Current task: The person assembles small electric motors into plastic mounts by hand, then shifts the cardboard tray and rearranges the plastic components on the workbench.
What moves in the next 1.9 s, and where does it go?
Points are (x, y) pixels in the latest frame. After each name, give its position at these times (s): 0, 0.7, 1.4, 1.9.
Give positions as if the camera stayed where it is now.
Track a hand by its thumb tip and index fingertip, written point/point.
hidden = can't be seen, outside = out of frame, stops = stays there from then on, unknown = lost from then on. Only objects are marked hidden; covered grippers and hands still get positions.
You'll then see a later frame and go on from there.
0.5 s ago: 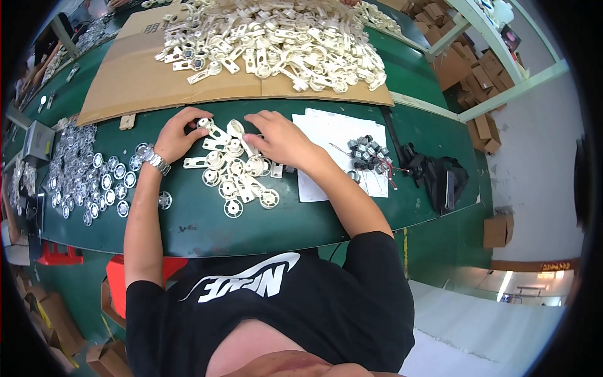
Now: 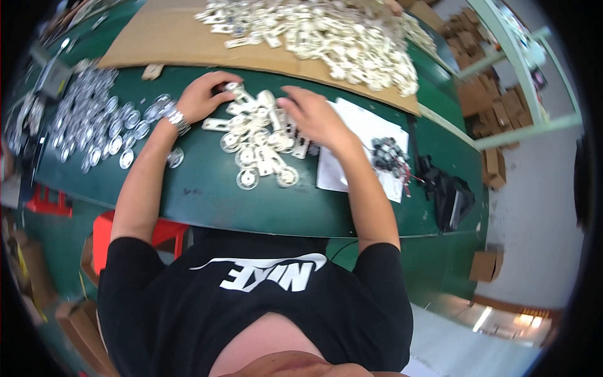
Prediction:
cream plastic motor mount: (239, 94) (246, 66) (236, 62) (235, 63)
left hand: (230, 96)/(239, 81) (245, 84)/(241, 67) (240, 75)/(237, 70) (238, 77)/(235, 70)
right hand: (282, 103)/(287, 91) (298, 106)/(297, 90) (346, 82)/(346, 74) (349, 83)/(348, 77)

